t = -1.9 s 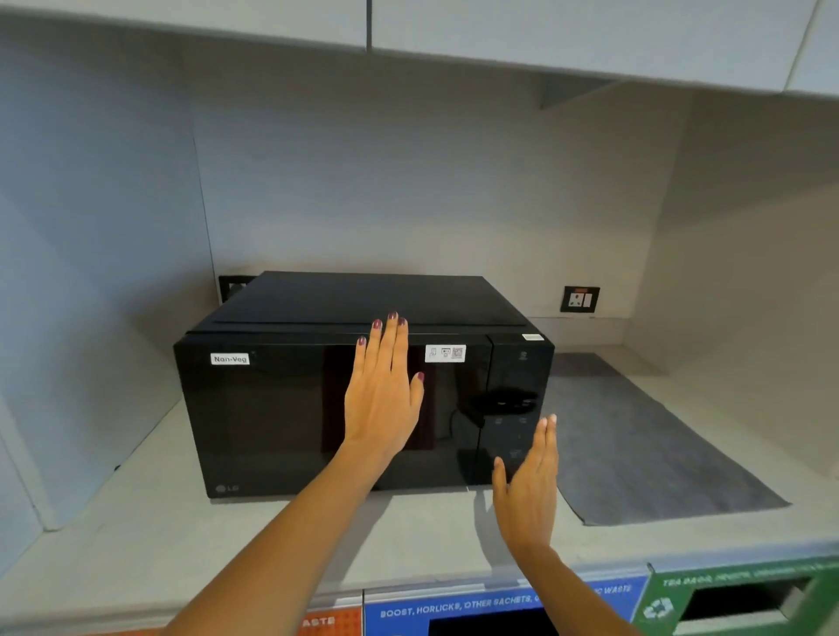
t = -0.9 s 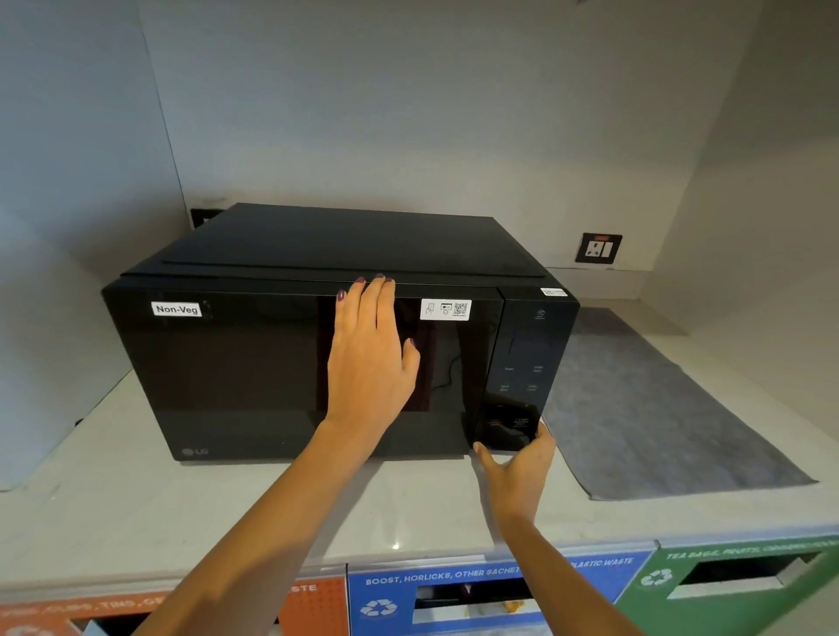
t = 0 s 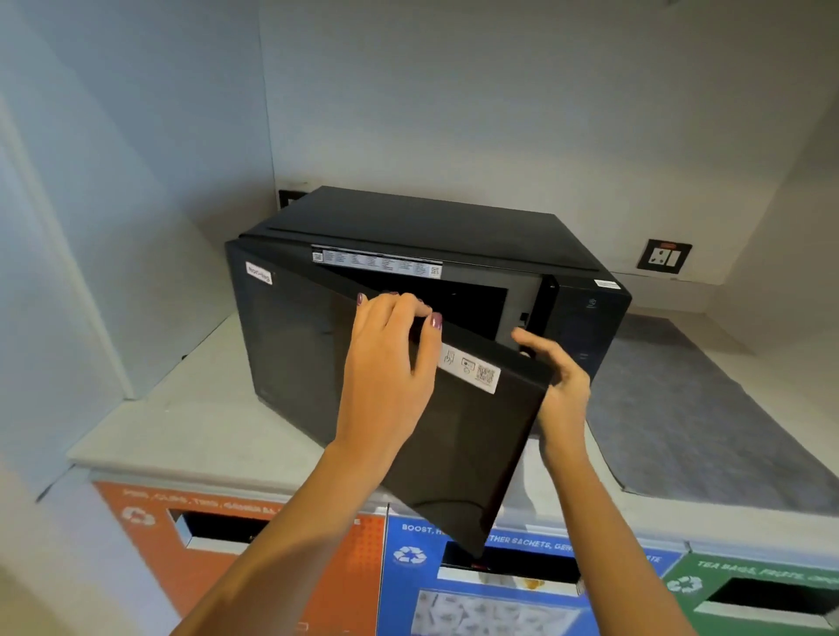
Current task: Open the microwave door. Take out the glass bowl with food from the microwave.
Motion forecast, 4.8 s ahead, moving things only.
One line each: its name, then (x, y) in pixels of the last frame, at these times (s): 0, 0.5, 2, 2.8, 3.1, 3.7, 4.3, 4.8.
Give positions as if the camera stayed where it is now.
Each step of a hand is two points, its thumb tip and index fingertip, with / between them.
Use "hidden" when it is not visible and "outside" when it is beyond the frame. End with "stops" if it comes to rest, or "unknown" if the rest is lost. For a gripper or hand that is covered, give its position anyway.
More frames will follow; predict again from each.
black microwave door: (367, 387) (282, 497) (214, 365) stops
glass bowl with orange food: hidden (384, 312) (384, 312) (384, 312) (385, 309) (390, 314) (406, 357) (501, 410)
left hand: (432, 318)/(431, 319) (286, 377)/(279, 369) (272, 416)/(250, 360) (376, 342)/(359, 309) (384, 335)/(367, 297) (389, 335)/(373, 300) (404, 391)/(385, 342) (491, 446)/(474, 384)
right hand: (517, 357)/(516, 334) (267, 330)/(243, 300) (345, 390)/(338, 363) (407, 338)/(425, 313) (393, 330)/(411, 301) (397, 337)/(416, 308) (413, 393)/(437, 349) (506, 451)/(531, 405)

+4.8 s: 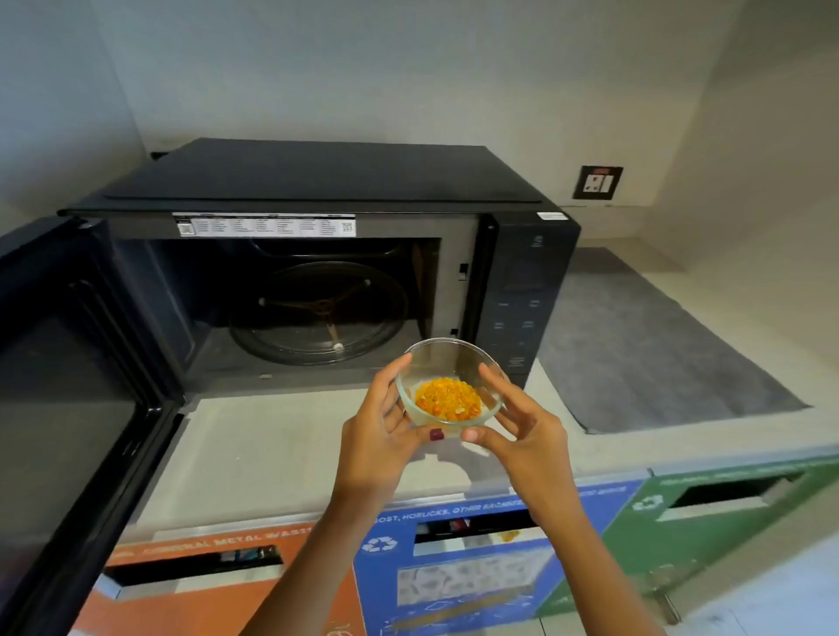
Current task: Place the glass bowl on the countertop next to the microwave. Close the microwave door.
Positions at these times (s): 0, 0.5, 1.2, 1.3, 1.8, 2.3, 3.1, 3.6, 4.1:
black microwave door: (55, 413) (55, 413) (55, 413) (55, 413) (55, 413) (55, 413) (55, 413) (55, 413) outside
glass bowl with orange food: (448, 387) (609, 382) (639, 325) (634, 322) (621, 325) stops
left hand: (444, 427)/(413, 359) (590, 420)/(579, 349) (635, 344)/(622, 294) (629, 342)/(614, 295) (616, 340)/(594, 300) (605, 332)/(599, 301) (492, 341)/(505, 299) outside unknown
right hand: (462, 429)/(483, 370) (608, 437)/(630, 389) (643, 354)/(659, 325) (640, 348)/(657, 319) (629, 344)/(646, 318) (655, 340)/(666, 310) (557, 350)/(551, 309) (123, 423)/(106, 322) outside

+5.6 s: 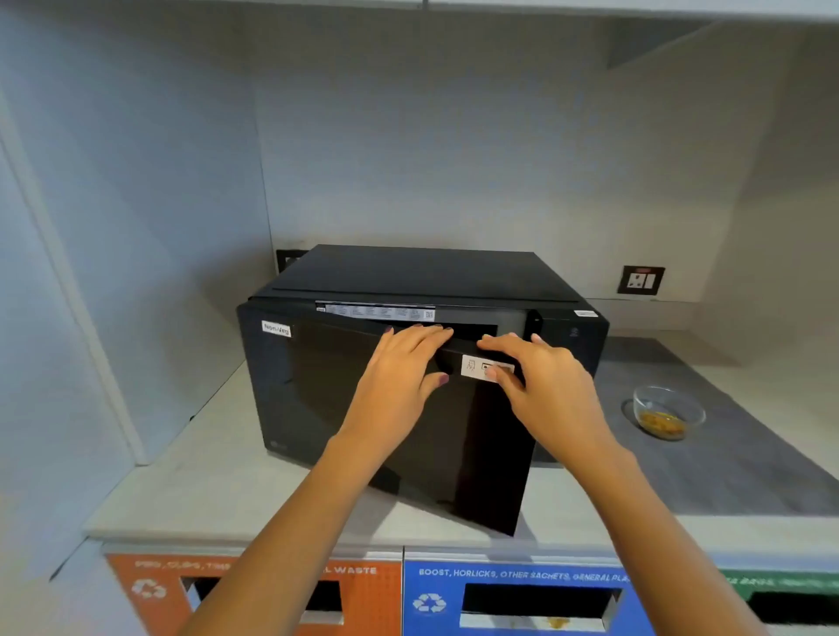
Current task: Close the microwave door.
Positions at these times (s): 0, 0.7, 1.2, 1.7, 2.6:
black microwave door: (380, 413) (378, 388) stops
left hand: (447, 370)/(450, 323) (447, 332)/(452, 301) (438, 326)/(448, 297) (433, 322)/(445, 289) (436, 326)/(445, 296)
right hand: (490, 370)/(483, 335) (499, 331)/(503, 299) (498, 339)/(504, 299) (496, 337)/(504, 302) (492, 338)/(505, 306)

